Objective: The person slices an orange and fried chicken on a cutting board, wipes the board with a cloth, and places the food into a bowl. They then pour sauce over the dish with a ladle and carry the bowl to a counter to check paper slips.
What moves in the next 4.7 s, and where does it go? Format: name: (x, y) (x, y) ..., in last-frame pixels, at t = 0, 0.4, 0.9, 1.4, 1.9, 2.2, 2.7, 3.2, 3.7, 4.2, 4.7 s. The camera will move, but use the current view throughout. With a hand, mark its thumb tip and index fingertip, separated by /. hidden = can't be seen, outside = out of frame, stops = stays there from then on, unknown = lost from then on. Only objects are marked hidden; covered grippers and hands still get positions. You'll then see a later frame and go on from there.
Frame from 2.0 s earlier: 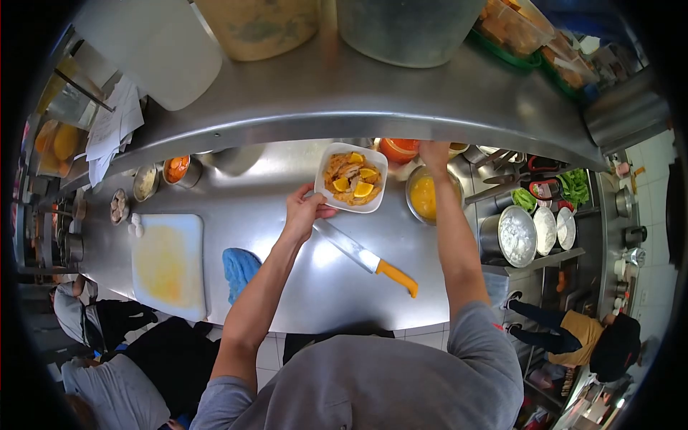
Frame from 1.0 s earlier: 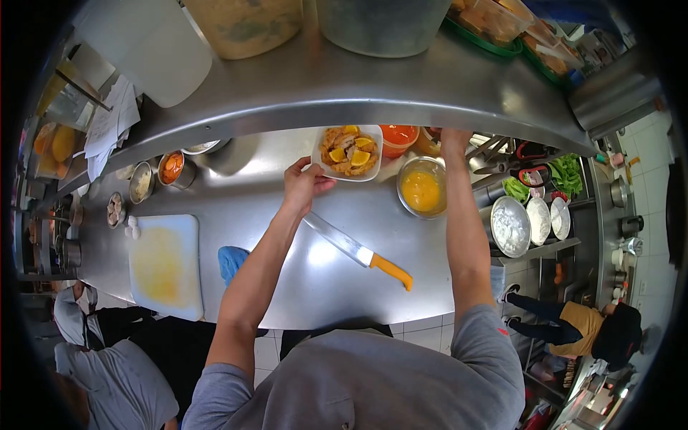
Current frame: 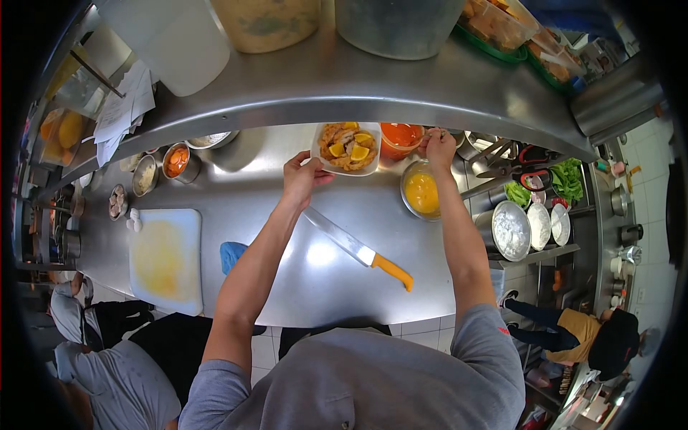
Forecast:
white square bowl of fried chicken and orange slices: (347, 146) (351, 145) (360, 141) (372, 139) (359, 144) (342, 157) (332, 165) stops
metal sauce ladle: (415, 142) (419, 133) (410, 127) (398, 119) (383, 111) (362, 116) (354, 119) (357, 124) (355, 127) (347, 126) (359, 128)
left hand: (320, 163)/(319, 155) (325, 155)/(325, 150) (335, 148)/(335, 144) (347, 145)/(348, 142) (333, 162)/(331, 155) (314, 177)/(313, 168) (303, 186)/(303, 176) (307, 185)/(307, 176) stops
right hand: (435, 128)/(426, 131) (447, 117)/(439, 119) (456, 107)/(453, 105) (466, 103)/(469, 96) (437, 91)/(431, 89) (418, 89)/(408, 93) (412, 89)/(402, 91) (418, 92)/(408, 95) (414, 93)/(406, 96) (409, 91)/(399, 98) (419, 98)/(408, 105)

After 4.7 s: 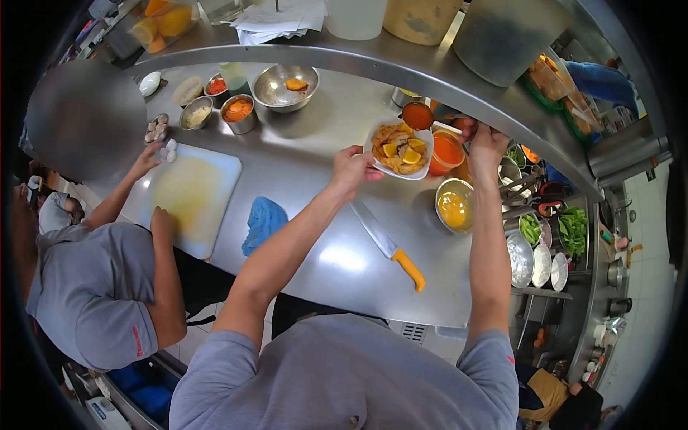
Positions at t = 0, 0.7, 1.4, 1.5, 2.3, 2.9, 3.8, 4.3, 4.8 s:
white square bowl of fried chicken and orange slices: (399, 149) (404, 148) (405, 148) (405, 149) (405, 145) (414, 144) (403, 142) (411, 144) (422, 145)
metal sauce ladle: (433, 121) (432, 123) (432, 117) (428, 113) (453, 127) (452, 133) (456, 159) (467, 150) (466, 143)
left hand: (372, 157)/(373, 153) (376, 156)/(378, 152) (377, 157)/(378, 150) (378, 157)/(378, 150) (378, 152)/(376, 148) (388, 153)/(386, 147) (379, 145)/(378, 140) (388, 148)/(386, 144) (399, 151)/(397, 147)
right hand: (481, 113)/(473, 115) (481, 115)/(470, 121) (476, 113)/(466, 119) (472, 111)/(460, 117) (489, 138)/(482, 134) (494, 151)/(485, 146) (477, 154)/(469, 154) (492, 156)/(485, 156) (513, 135)/(506, 132)

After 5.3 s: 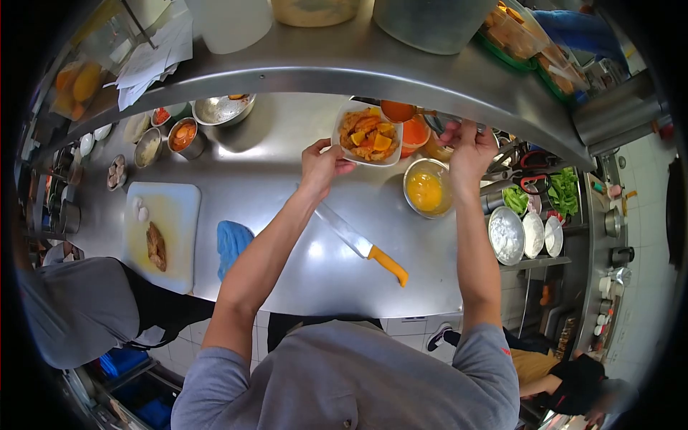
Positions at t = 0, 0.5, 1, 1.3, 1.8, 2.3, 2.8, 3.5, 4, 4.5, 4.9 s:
white square bowl of fried chicken and orange slices: (368, 134) (371, 142) (370, 148) (365, 143) (368, 154) (364, 153) (364, 151) (328, 170) (260, 272) (257, 335) (267, 371)
metal sauce ladle: (415, 112) (390, 104) (381, 108) (401, 122) (406, 115) (413, 122) (405, 126) (413, 135) hidden hidden hidden
left hand: (341, 149)/(340, 144) (342, 156)/(340, 147) (341, 163)/(340, 153) (336, 160)/(333, 150) (336, 171)/(337, 159) (333, 172)/(334, 161) (335, 173)/(336, 163) (301, 196)/(303, 183) (247, 305)/(242, 290) (259, 366)/(251, 354) (282, 397)/(271, 390)
right hand: (469, 113)/(456, 117) (449, 106)/(436, 111) (435, 106)/(422, 110) (459, 130)/(444, 127) (452, 133)/(442, 126) (451, 164)/(445, 154) (455, 147)/(447, 143) (432, 134)/(429, 131) (344, 235)/(344, 227) (267, 307)/(265, 303) (255, 339)/(253, 337)

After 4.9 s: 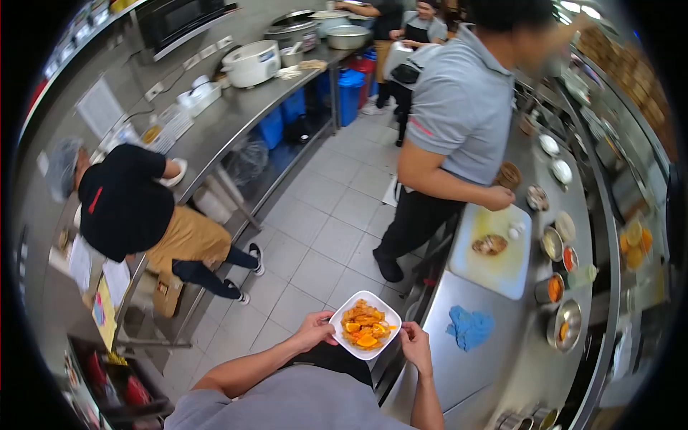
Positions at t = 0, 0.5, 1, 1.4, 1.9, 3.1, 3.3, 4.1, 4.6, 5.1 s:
white square bowl of fried chicken and orange slices: (364, 325) (279, 347) (164, 389) (140, 423) outside hidden hidden hidden hidden hidden
left hand: (335, 331)/(341, 318) (258, 367)/(259, 354) (168, 408)/(168, 400) outside outside unknown
right hand: (402, 329)/(402, 326) (331, 328)/(331, 321) (183, 376)/(184, 373) (161, 388)/(162, 385) (124, 406)/(125, 406) unknown

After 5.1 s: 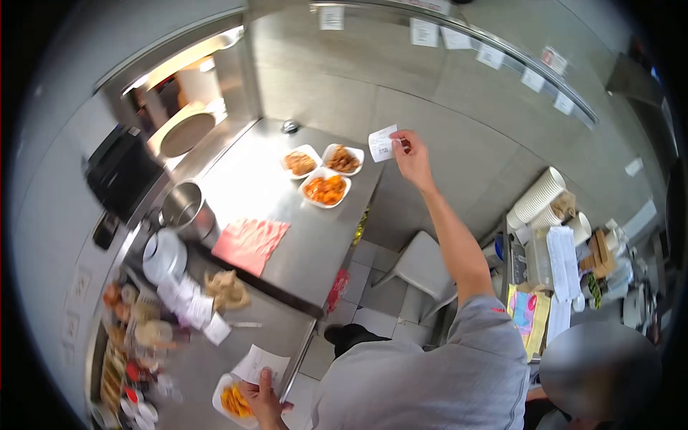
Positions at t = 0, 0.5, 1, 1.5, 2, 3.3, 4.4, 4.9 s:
white printed order slip: (384, 143) (498, 92) (542, 70) (542, 95) (541, 92) hidden hidden hidden
white printed order slip: (261, 368) (304, 281) (320, 274) (320, 287) (305, 310) hidden hidden hidden
left hand: (263, 369)/(261, 364) (307, 287)/(303, 288) (323, 278)/(321, 275) (323, 288)/(321, 286) (307, 309)/(305, 308) unknown
right hand: (396, 142)/(393, 138) (505, 97)/(504, 91) (549, 79)/(549, 75) (548, 102)/(547, 99) (545, 95)/(553, 103) unknown

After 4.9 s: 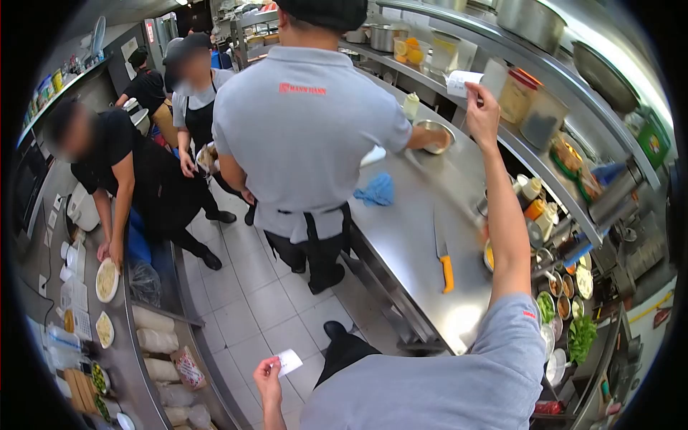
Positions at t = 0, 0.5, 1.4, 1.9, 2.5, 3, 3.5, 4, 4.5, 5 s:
white printed order slip: (464, 84) (453, 39) hidden hidden hidden hidden hidden hidden hidden hidden
white printed order slip: (286, 362) (278, 319) (277, 282) (236, 265) (183, 225) hidden hidden hidden hidden hidden
left hand: (277, 361)/(278, 359) (268, 318)/(269, 317) (284, 291)/(281, 284) (243, 275)/(239, 266) (168, 248)/(168, 243) (174, 249)/(174, 247) (180, 240)/(180, 240) (201, 236)/(201, 237) (207, 223)/(206, 226) (188, 218)/(187, 222)
right hand: (470, 88)/(468, 82) (456, 47)/(459, 44) (326, 224)/(324, 217) (250, 266)/(246, 266) (185, 223)/(189, 221) (175, 205)/(180, 204) (226, 251)/(230, 250) (278, 253)/(280, 255) (275, 227)/(276, 230) (235, 202)/(239, 201)

